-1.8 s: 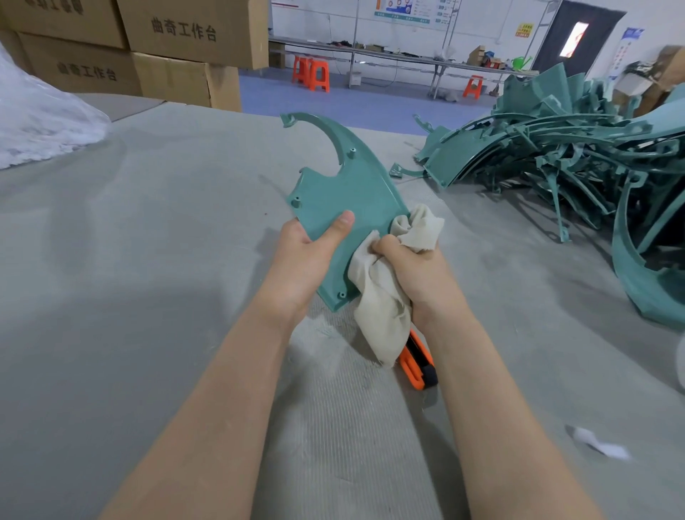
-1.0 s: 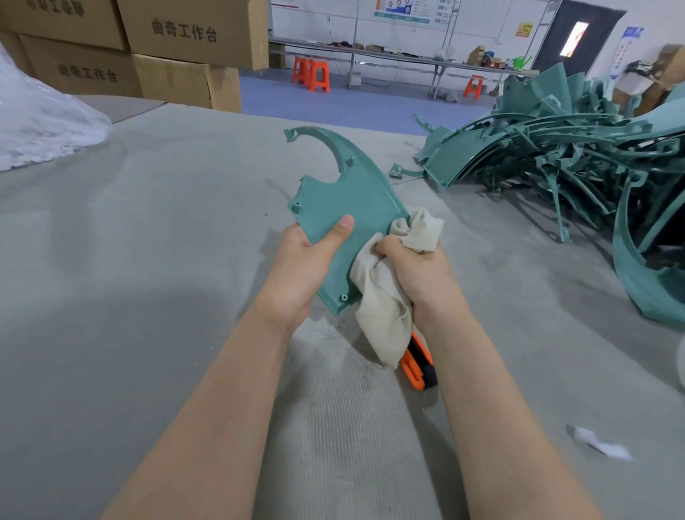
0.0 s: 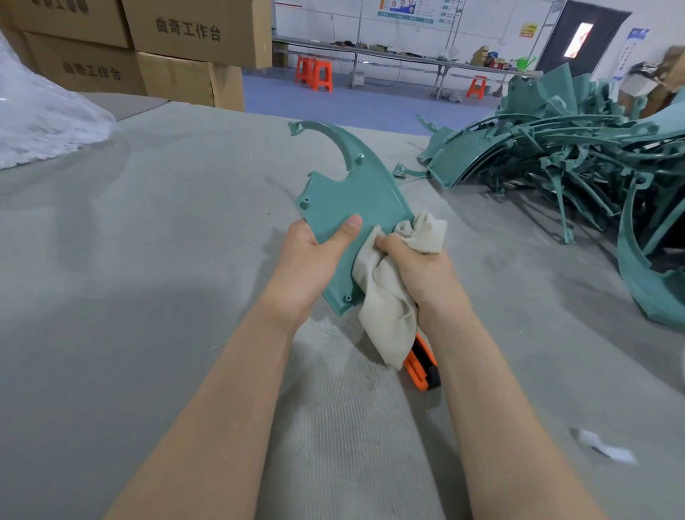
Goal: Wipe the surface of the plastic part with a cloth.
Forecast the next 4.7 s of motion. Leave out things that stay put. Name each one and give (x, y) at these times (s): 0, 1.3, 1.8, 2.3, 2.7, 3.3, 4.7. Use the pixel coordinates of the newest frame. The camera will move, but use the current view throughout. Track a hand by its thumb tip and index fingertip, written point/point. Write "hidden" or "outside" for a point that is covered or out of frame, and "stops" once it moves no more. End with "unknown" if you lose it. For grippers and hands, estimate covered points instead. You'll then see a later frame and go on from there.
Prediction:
teal curved plastic part: (358, 204) (350, 198) (356, 196) (349, 187) (369, 193) (362, 199) (363, 198)
off-white wiping cloth: (389, 289) (420, 256) (390, 245) (372, 268) (387, 268) (386, 272) (384, 275)
left hand: (355, 217)/(363, 211) (344, 204)/(346, 200) (365, 213)/(376, 208) (350, 202)/(357, 197) (371, 211)/(380, 204) (364, 215)/(373, 209) (366, 215)/(375, 207)
right hand: (376, 239)/(382, 238) (454, 204)/(447, 219) (385, 213)/(406, 197) (372, 223)/(371, 235) (383, 218)/(383, 228) (384, 235)/(387, 237) (386, 233)/(387, 239)

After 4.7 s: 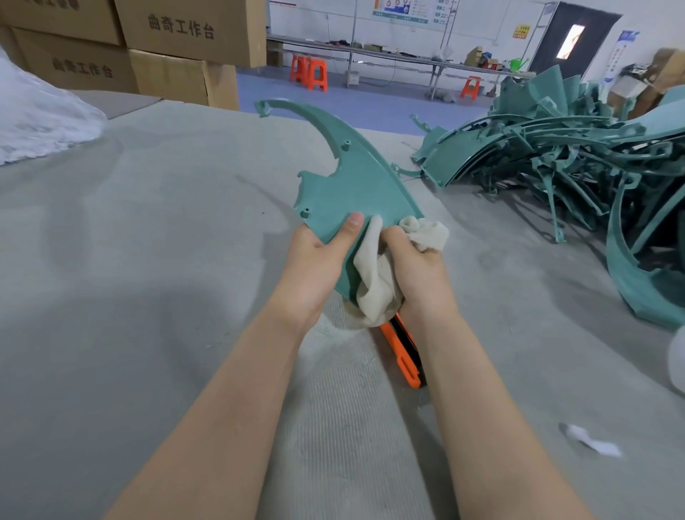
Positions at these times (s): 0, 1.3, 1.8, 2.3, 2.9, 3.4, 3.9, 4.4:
teal curved plastic part: (356, 197) (379, 196) (364, 249) (364, 241) (354, 183) (359, 222) (352, 216) (353, 217)
off-white wiping cloth: (377, 273) (416, 231) (444, 255) (445, 222) (329, 229) (450, 223) (393, 212) (397, 218)
left hand: (359, 214)/(368, 206) (377, 267)/(373, 203) (341, 224)/(333, 243) (344, 241)/(348, 231) (321, 195)/(350, 195) (329, 205)/(351, 206) (338, 205)/(362, 204) (335, 205)/(359, 208)
right hand: (379, 232)/(380, 238) (361, 217)/(358, 211) (386, 246)/(385, 280) (457, 204)/(459, 201) (305, 261)/(325, 190) (448, 219)/(452, 216) (370, 243)/(391, 206) (381, 252)/(393, 217)

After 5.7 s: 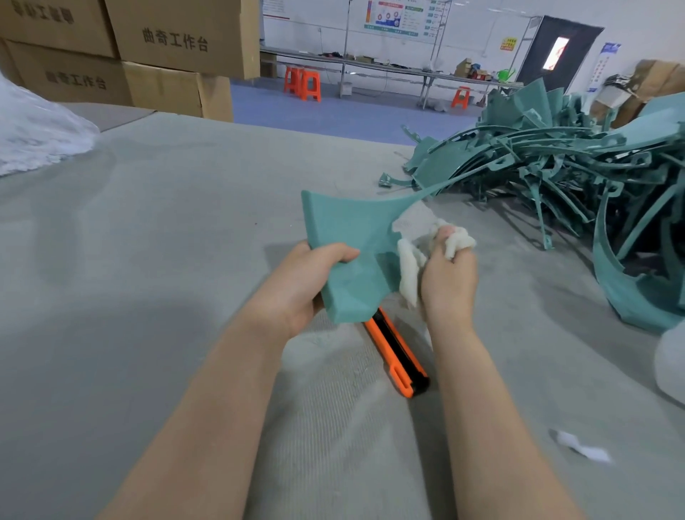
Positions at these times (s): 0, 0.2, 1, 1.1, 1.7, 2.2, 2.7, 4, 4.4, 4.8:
teal curved plastic part: (359, 234) (354, 233) (375, 238) (378, 237) (370, 236) (364, 246) (355, 231) (364, 222) (339, 237) (340, 230)
off-white wiping cloth: (415, 263) (399, 246) (421, 247) (423, 246) (454, 283) (377, 304) (400, 202) (412, 306) (454, 318) (411, 293)
left hand: (353, 253)/(361, 243) (357, 262)/(367, 251) (388, 276)/(397, 268) (387, 279)/(396, 269) (347, 257)/(372, 255) (365, 263)/(349, 278) (368, 245)/(350, 264) (343, 232)/(331, 264) (324, 228)/(317, 246) (323, 219)/(329, 223)
right hand: (450, 221)/(423, 235) (410, 213)/(379, 228) (423, 230)/(447, 212) (431, 230)/(441, 213) (482, 255)/(477, 253) (416, 203)/(386, 236) (399, 205)/(398, 181) (451, 258)/(441, 253) (525, 272)/(513, 265) (440, 225)/(421, 231)

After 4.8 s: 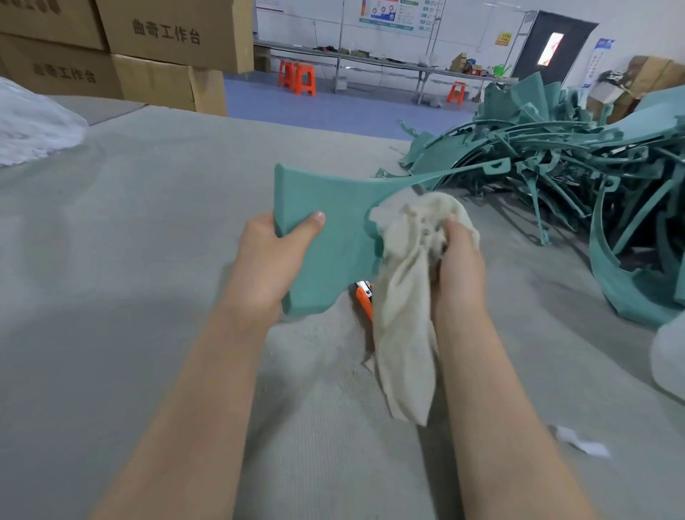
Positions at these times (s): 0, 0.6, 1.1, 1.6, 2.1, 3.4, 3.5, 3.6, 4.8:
teal curved plastic part: (337, 225) (357, 231) (374, 230) (411, 276) (349, 268) (310, 214) (333, 221) (340, 222) (367, 209)
off-white wiping cloth: (409, 289) (384, 312) (389, 327) (411, 357) (433, 310) (357, 254) (391, 259) (418, 268) (428, 239)
left hand: (319, 214)/(325, 218) (353, 231)/(359, 240) (375, 235)/(375, 254) (345, 213)/(373, 252) (317, 247)/(323, 245) (322, 224)/(332, 214) (322, 224)/(328, 212) (326, 225)/(333, 212) (356, 224)/(366, 213)
right hand: (438, 220)/(419, 226) (396, 222)/(400, 225) (410, 223)/(422, 224) (410, 215)/(405, 226) (476, 210)/(455, 216) (369, 213)/(361, 237) (431, 202)/(416, 235) (481, 215)/(461, 239) (448, 219)/(416, 211)

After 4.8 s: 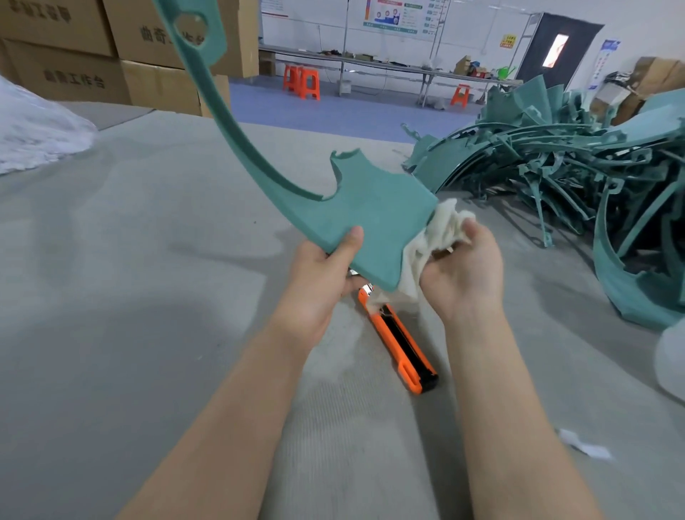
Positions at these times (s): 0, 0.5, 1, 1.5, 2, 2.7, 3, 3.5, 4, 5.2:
teal curved plastic part: (369, 212) (352, 197) (405, 238) (385, 221) (332, 196) (409, 231) (361, 219) (364, 216) (347, 226) (329, 232)
off-white wiping cloth: (430, 241) (381, 280) (450, 279) (423, 279) (405, 267) (474, 222) (435, 215) (437, 209) (408, 205) (477, 191)
left hand: (358, 227)/(368, 216) (344, 221)/(352, 203) (390, 256)/(398, 244) (375, 248)/(383, 235) (328, 206)/(331, 192) (370, 241)/(388, 247) (361, 238)/(370, 226) (365, 243)/(378, 230) (346, 221)/(360, 225) (297, 199)/(334, 201)
right hand: (450, 221)/(418, 213) (390, 220)/(365, 225) (488, 226)/(451, 236) (459, 213)/(420, 232) (447, 218)/(393, 223) (477, 213)/(448, 230) (446, 208)/(426, 209) (431, 214)/(414, 226) (393, 213)/(390, 204) (453, 205)/(467, 172)

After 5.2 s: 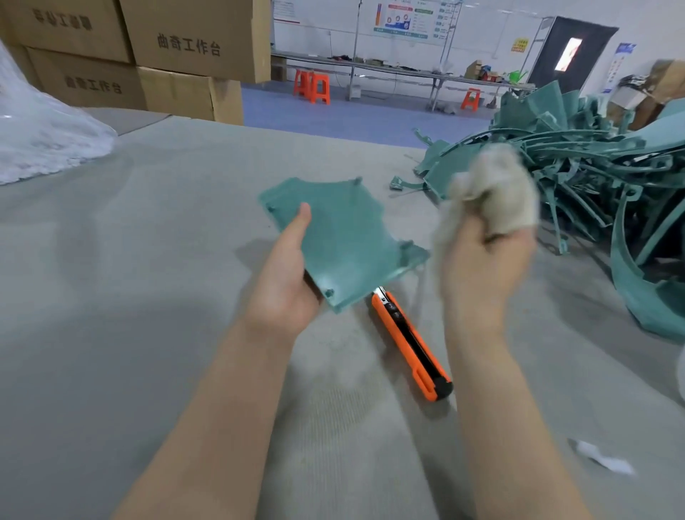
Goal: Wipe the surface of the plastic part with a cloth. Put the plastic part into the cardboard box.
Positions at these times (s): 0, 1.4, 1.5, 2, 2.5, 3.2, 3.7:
teal curved plastic part: (342, 238) (324, 225) (331, 224) (383, 255) (240, 185) outside hidden
off-white wiping cloth: (492, 198) (391, 221) (421, 227) (466, 246) (467, 268) hidden hidden
left hand: (312, 205)/(350, 207) (302, 199)/(321, 193) (306, 199)/(313, 194) (368, 246)/(388, 232) (213, 164)/(224, 150) outside unknown
right hand: (468, 212)/(482, 180) (397, 240)/(384, 212) (435, 241)/(421, 236) (442, 260)/(448, 245) (422, 270)/(433, 267) outside unknown

